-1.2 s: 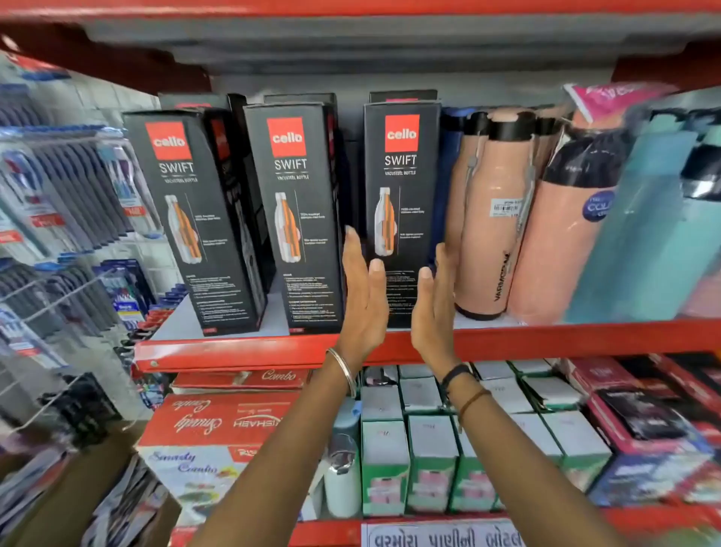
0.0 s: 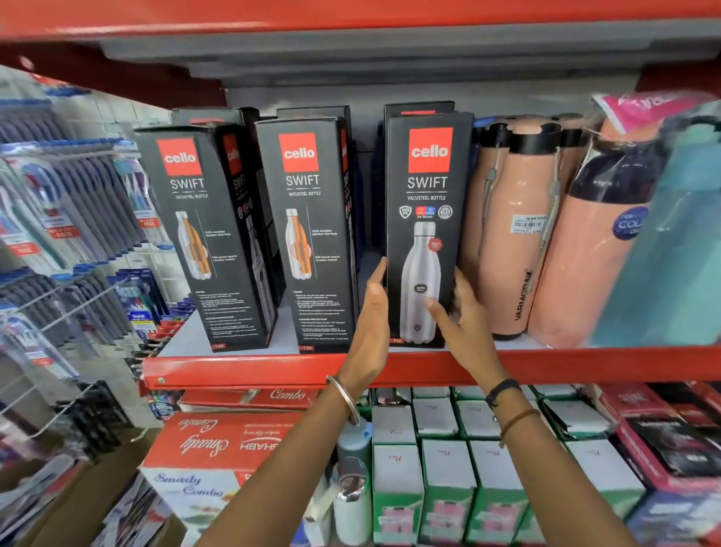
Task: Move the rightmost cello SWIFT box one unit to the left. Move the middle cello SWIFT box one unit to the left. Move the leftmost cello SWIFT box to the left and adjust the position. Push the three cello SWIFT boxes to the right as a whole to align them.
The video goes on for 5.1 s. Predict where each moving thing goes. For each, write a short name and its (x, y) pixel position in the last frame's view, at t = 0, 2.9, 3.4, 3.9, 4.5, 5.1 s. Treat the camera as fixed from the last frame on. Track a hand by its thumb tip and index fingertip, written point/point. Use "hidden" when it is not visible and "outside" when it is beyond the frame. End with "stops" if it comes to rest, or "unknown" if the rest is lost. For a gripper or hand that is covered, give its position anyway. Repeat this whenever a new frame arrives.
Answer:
black cello SWIFT bottle box: (211, 240) (208, 229) (195, 222) (204, 239) (189, 245) (189, 245)
right hand: (424, 296)/(447, 261) (210, 292)/(252, 265) (216, 288)/(243, 247) (239, 293)/(261, 275) (266, 306)/(248, 302) (351, 300)/(357, 276)

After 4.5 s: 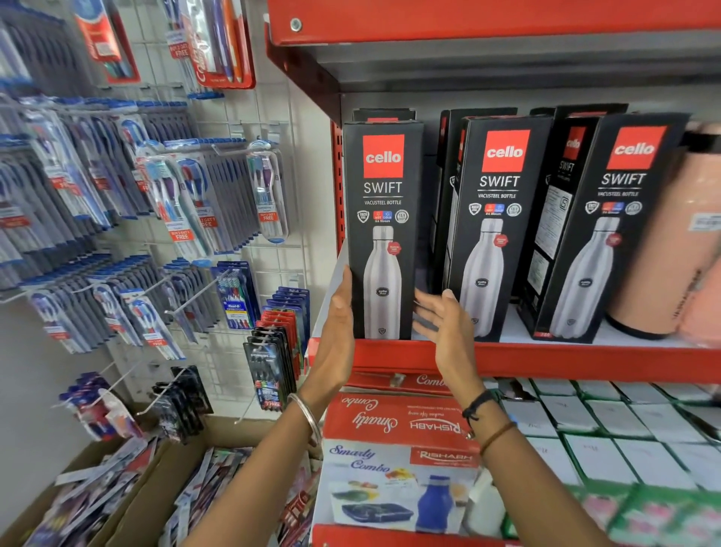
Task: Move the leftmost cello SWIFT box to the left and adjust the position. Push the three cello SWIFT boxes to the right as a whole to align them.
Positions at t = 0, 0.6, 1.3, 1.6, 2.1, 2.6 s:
black cello SWIFT bottle box: (605, 229) (605, 229) (605, 229) (605, 229) (604, 229) (626, 231)
black cello SWIFT bottle box: (492, 229) (492, 229) (505, 230) stops
left hand: (341, 291)/(345, 264) (497, 294)/(466, 257) (497, 300)/(459, 268) (528, 301)/(490, 269) (559, 272)/(553, 251) (587, 292)/(577, 268)
right hand: (445, 293)/(414, 289) (540, 289)/(531, 268) (566, 286)/(519, 284) (612, 296)/(564, 282) (671, 283)/(619, 271) (701, 295)/(632, 287)

